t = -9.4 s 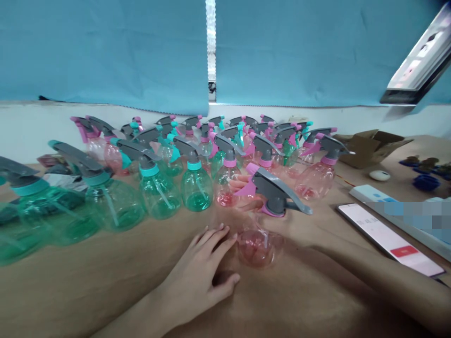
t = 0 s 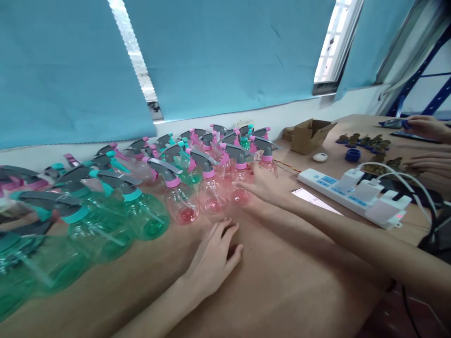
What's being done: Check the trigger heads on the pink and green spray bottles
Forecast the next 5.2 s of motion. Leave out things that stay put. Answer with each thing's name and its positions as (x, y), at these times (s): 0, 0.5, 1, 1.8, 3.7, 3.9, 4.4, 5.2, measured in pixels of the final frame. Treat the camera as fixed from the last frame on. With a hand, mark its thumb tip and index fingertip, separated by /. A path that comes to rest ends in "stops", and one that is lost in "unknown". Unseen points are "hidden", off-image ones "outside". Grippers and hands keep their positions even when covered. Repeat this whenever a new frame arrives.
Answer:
pink spray bottle with gray trigger head: (266, 168) (266, 168) (268, 177) (273, 198) (187, 278) (187, 277) (182, 282) (185, 279)
left hand: (238, 245)/(240, 228) (243, 237)/(243, 221) (248, 232)/(250, 218) (258, 236)/(247, 205) (185, 328)/(179, 267) (185, 319)/(182, 268) (180, 316)/(178, 264) (182, 313)/(184, 274)
right hand: (237, 181)/(246, 171) (248, 182)/(252, 170) unknown

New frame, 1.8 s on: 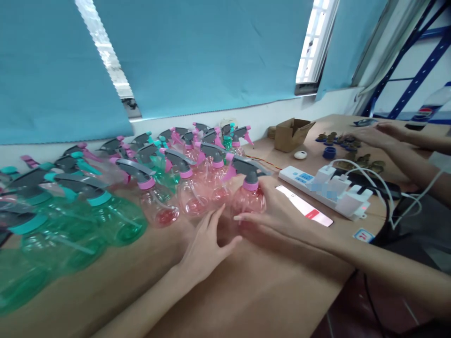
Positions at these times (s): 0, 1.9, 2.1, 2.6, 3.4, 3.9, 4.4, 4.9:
pink spray bottle with gray trigger head: (249, 198) (155, 287) (155, 286) (147, 292) (152, 288) (153, 288) (155, 287) (172, 279)
left hand: (236, 237)/(225, 206) outside/(152, 275) (157, 330)/(156, 276) (152, 327)/(151, 272) (155, 323)/(159, 282) stops
right hand: (241, 218)/(246, 186) (121, 282)/(120, 281) (128, 282)/(125, 287) (128, 283)/(110, 285) (125, 280)/(128, 292) (124, 283)/(136, 287) (132, 281)/(140, 284) (147, 274)/(151, 280)

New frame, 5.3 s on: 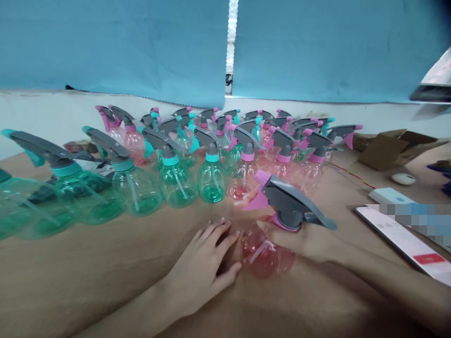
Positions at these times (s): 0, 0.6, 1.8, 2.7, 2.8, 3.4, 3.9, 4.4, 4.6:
right hand: (260, 226)/(265, 233) (258, 225)/(250, 232) (257, 225)/(248, 224) (258, 224)/(259, 229) (257, 224)/(260, 230) (265, 226)/(268, 236) (257, 221)/(243, 217) (256, 219)/(248, 220) (258, 221)/(258, 227)

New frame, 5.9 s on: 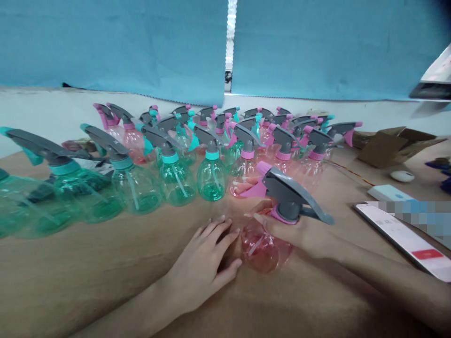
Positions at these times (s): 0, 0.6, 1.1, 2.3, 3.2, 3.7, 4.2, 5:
pink spray bottle with gray trigger head: (273, 234) (278, 236) (272, 233) (272, 233) (278, 234) (286, 228) (292, 223) (363, 203)
left hand: (238, 262)/(239, 234) (239, 262)/(240, 234) (239, 262)/(240, 236) (239, 262)/(240, 236) (237, 260)/(239, 233) (239, 252)/(240, 235) (252, 241)/(254, 229) (300, 236)/(302, 221)
right hand: (258, 217)/(265, 220) (261, 222)/(266, 226) (254, 214)/(250, 211) (256, 215)/(257, 220) (263, 213)/(261, 218) unknown

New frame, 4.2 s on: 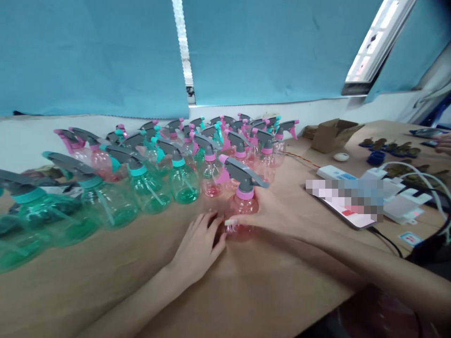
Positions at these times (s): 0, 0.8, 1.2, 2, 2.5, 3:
pink spray bottle with gray trigger head: (244, 208) (298, 184) (294, 161) (288, 159) stops
left hand: (222, 232)/(225, 223) (263, 221)/(264, 208) (270, 216)/(272, 204) (273, 213)/(275, 201) (273, 214)/(273, 200) (266, 216)/(267, 202)
right hand: (231, 220)/(233, 198) (296, 198)/(294, 177) (291, 169)/(292, 154) (286, 167)/(289, 149) (284, 168)/(287, 149) (278, 223)/(271, 199)

